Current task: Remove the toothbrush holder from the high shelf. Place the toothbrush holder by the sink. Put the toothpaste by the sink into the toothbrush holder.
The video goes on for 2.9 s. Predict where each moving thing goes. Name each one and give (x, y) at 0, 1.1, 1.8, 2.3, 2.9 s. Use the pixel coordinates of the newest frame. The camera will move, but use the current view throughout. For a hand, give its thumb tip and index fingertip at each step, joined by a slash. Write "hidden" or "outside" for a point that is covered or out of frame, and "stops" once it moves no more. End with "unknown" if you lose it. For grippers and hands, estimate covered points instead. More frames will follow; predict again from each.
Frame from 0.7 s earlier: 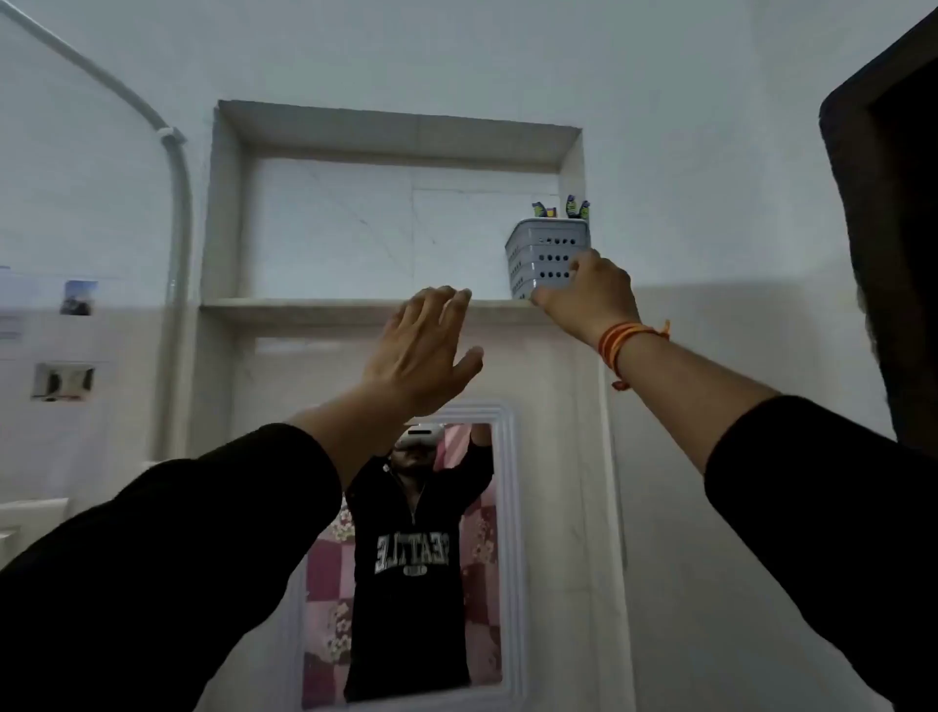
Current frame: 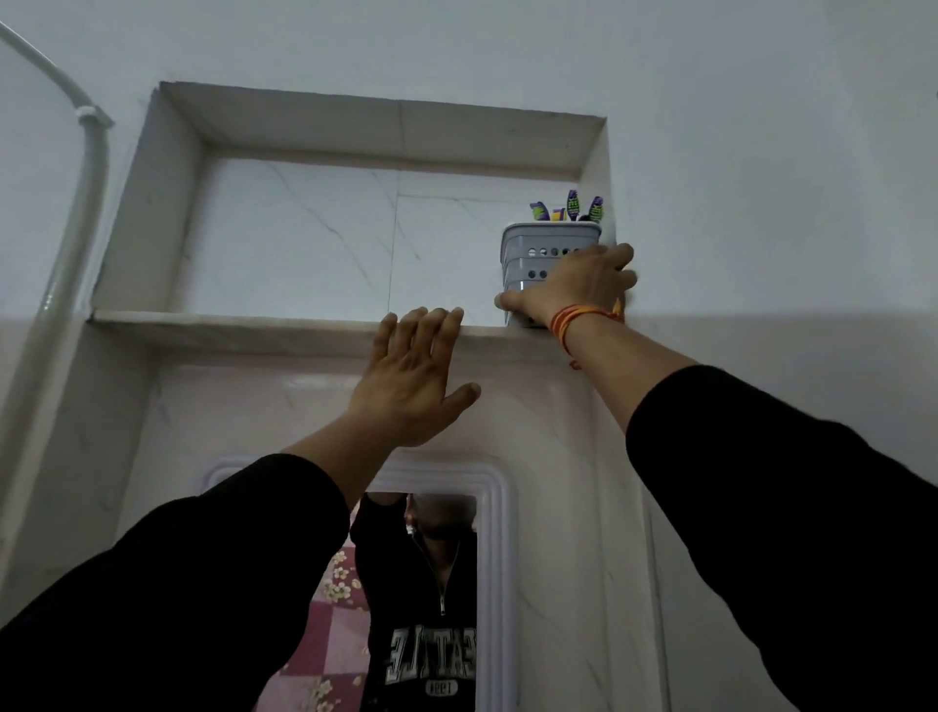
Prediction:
grey toothbrush holder with brushes: (548, 267) (420, 710) outside outside outside
left hand: (476, 381)/(453, 308) outside outside outside outside
right hand: (498, 298)/(596, 261) outside/(524, 613) unknown

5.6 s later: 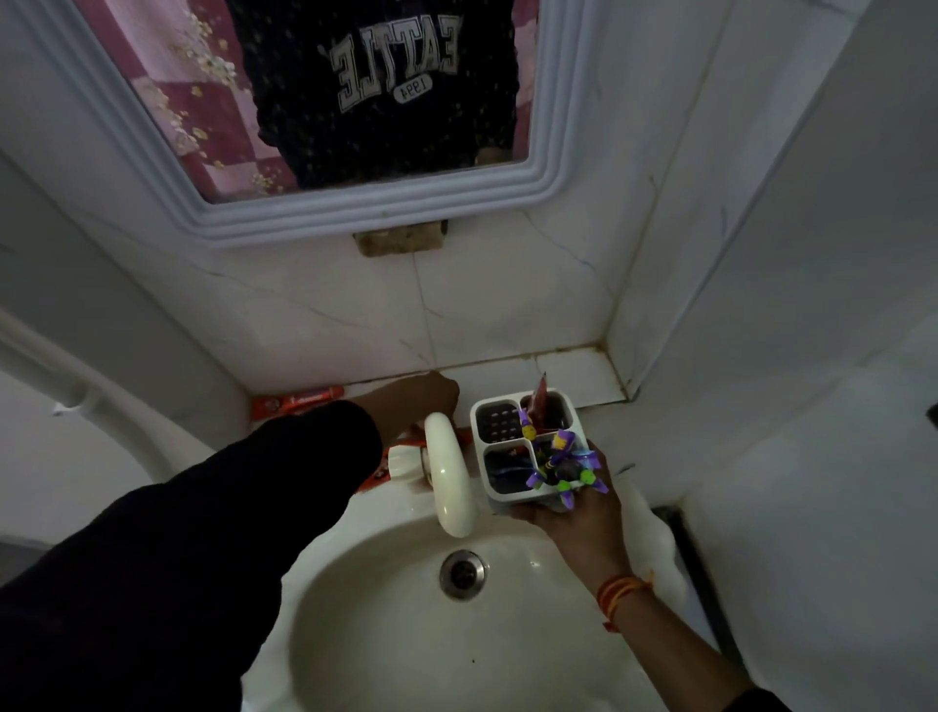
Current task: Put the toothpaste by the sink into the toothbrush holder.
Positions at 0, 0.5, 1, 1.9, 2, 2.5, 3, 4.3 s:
large red toothpaste tube: hidden (454, 360) (515, 471) (512, 468) (515, 470) (513, 468) (516, 471) (509, 467)
small red toothpaste tube: (375, 477) (375, 477) (375, 477) (361, 465) (365, 434) (497, 453) (498, 471) (494, 468)
small red toothpaste tube: (327, 421) (327, 421) (327, 421) (327, 421) (327, 421) (327, 421) (304, 421) (487, 416)

